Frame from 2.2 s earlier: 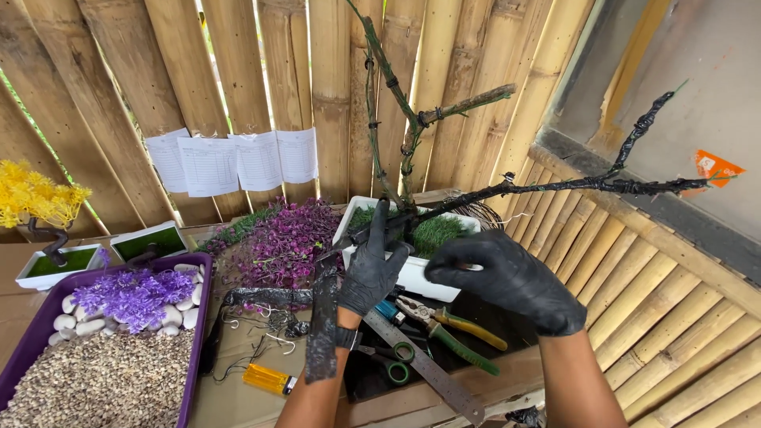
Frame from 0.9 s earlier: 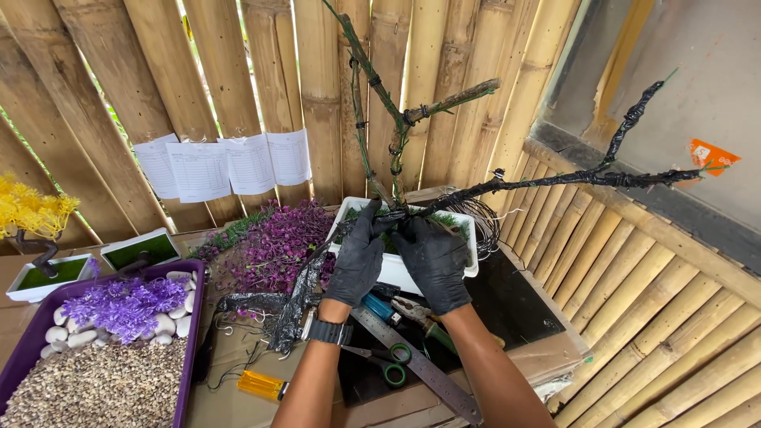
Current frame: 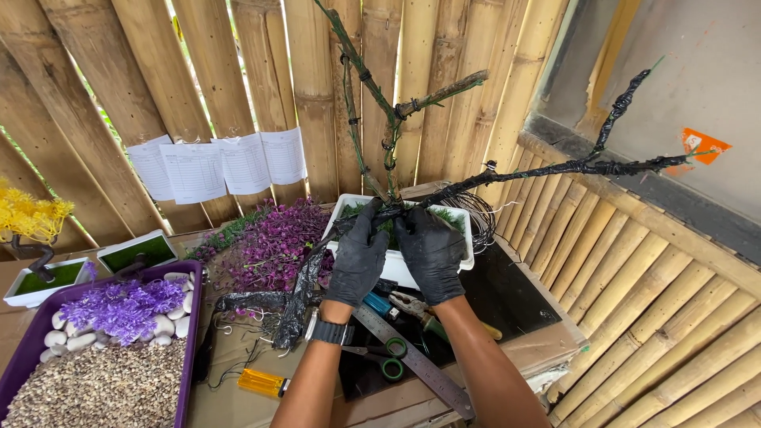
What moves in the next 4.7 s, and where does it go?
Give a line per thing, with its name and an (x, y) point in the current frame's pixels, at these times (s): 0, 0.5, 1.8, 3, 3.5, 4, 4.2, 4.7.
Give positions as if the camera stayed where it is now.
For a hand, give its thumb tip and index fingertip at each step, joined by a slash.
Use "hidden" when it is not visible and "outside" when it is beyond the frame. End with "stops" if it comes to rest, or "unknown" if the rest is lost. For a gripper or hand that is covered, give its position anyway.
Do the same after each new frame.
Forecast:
black plastic strip: (304, 287) (370, 247) (374, 223) (377, 189) (385, 182) (400, 187) (396, 179) (395, 176)
left hand: (387, 231)/(379, 199) (376, 307)/(372, 258) (352, 235)/(351, 226) (373, 174)/(361, 148) (383, 154)/(369, 144) (380, 139)/(363, 126) (378, 134)/(359, 120) (381, 139)/(366, 117)
right hand: (400, 219)/(410, 226) (402, 221)/(409, 221) (401, 213)/(410, 220) (396, 211)/(409, 223) (418, 216)/(426, 213) (406, 188)/(415, 160) (400, 186)/(396, 171) (399, 179)/(408, 149)

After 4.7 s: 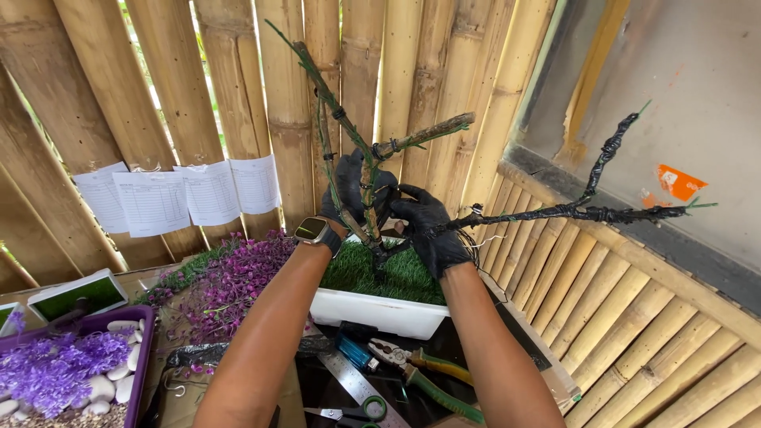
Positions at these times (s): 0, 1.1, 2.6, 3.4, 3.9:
black plastic strip: (385, 212) (416, 225) (364, 289) (373, 261) (364, 280)
left hand: (370, 171)/(355, 149) (410, 237)/(400, 210) (355, 263)/(349, 262) (360, 275)/(356, 279) (355, 300)/(351, 292)
right hand: (391, 216)/(400, 184) (411, 224)/(418, 187) (361, 318)/(358, 322) outside (382, 297)/(388, 276)

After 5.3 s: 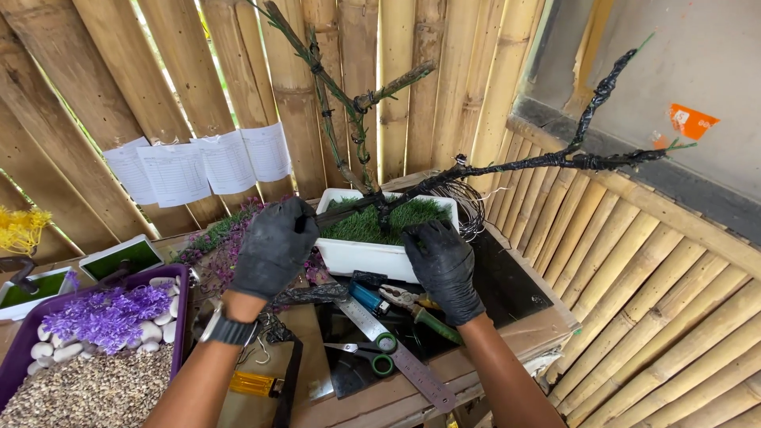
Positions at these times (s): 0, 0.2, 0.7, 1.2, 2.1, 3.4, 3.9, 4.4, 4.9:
black plastic strip: (339, 213) (346, 218) (344, 228) (363, 231) (414, 280) (336, 225) (329, 202) (349, 185) (355, 172)
left hand: (315, 225)/(312, 219) (325, 228)/(322, 220) (327, 242)/(331, 235) (353, 250)/(351, 242) (395, 244)/(393, 233) (305, 248)/(308, 232) (298, 205)/(294, 198) (335, 152)/(325, 143) (353, 133)/(335, 113)
right hand: (405, 234)/(408, 234) (407, 234)/(408, 234) (404, 236)/(407, 228) (394, 228)/(393, 214) (370, 207)/(366, 189) (416, 242)/(414, 208) (430, 211)/(432, 192) (375, 161)/(368, 155) (363, 162)/(359, 131)

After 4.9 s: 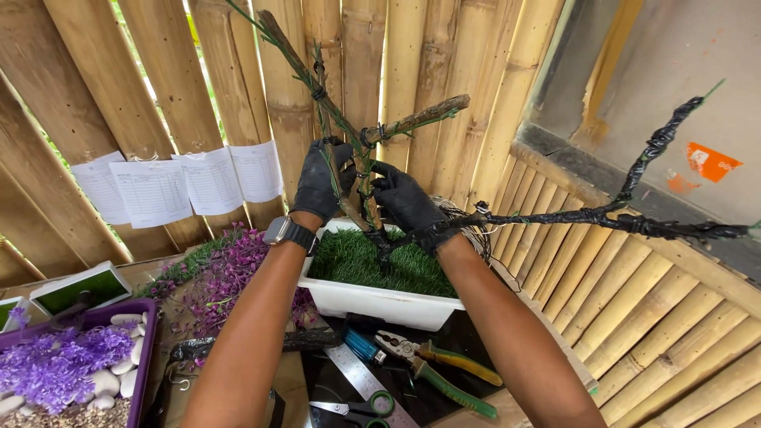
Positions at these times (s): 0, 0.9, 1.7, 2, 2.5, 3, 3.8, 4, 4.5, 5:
black plastic strip: (354, 202) (405, 179) (415, 190) (413, 187) (415, 193) (403, 208) (417, 196) (412, 220) (387, 263) (373, 272)
left hand: (355, 160)/(336, 137) (387, 256)/(390, 222) (374, 259)/(366, 241) (379, 249)/(364, 224) (375, 255)/(340, 210) (411, 247)/(416, 217) (402, 230)/(400, 212) (396, 246)/(397, 227) (377, 288)/(381, 266) (363, 317)/(363, 289)
right hand: (365, 194)/(362, 160) (414, 210)/(425, 169) (418, 213)/(431, 175) (420, 202)/(434, 166) (415, 210)/(426, 171) (413, 215)/(414, 187) (453, 212)/(453, 179) (477, 222)/(479, 210) (412, 276)/(414, 256) (406, 284)/(403, 268)

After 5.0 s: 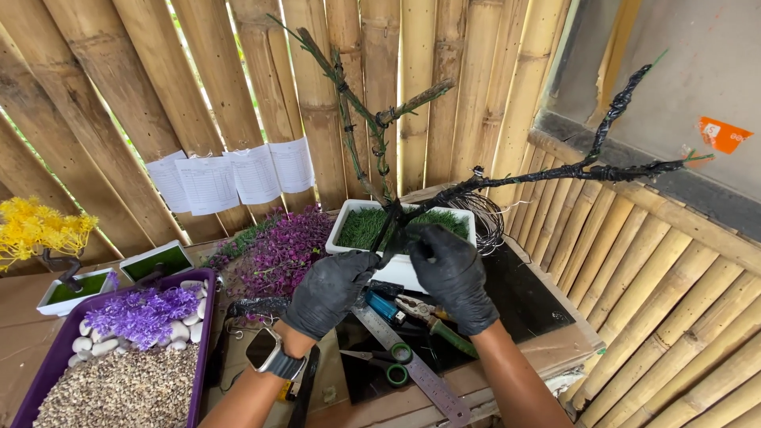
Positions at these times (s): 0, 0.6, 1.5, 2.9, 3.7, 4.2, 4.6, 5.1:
black plastic strip: (383, 235) (357, 241) (352, 228) (345, 242) (355, 229) (341, 188) (361, 159) (363, 154)
left hand: (375, 272)/(375, 251) (339, 283)/(342, 264) (320, 265)/(328, 249) (314, 278)/(312, 277) (338, 257)/(338, 248) (308, 179)/(311, 172) (343, 123)/(344, 118) (323, 89)/(321, 47)
right hand: (408, 241)/(405, 227) (395, 231)/(389, 217) (389, 242)/(385, 224) (394, 201)/(387, 190) (394, 198)/(390, 188) (395, 196)/(388, 185) (393, 196)/(386, 187) (393, 201)/(384, 173)

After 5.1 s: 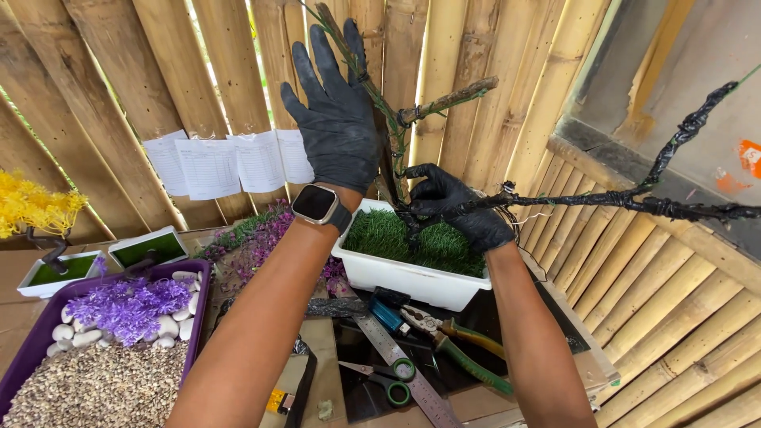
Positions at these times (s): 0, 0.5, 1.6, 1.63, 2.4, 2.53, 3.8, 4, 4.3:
black plastic strip: (384, 155) (381, 149) (384, 154) (384, 153) (388, 178) (389, 175) (396, 185) stops
left hand: (344, 78)/(348, 29) (339, 137)/(352, 139) (358, 121)/(372, 128) (353, 120)/(369, 127) (390, 141)/(335, 90) (392, 141)/(357, 96) (389, 147)/(384, 132) (402, 150)/(393, 136) (405, 149)/(396, 136)

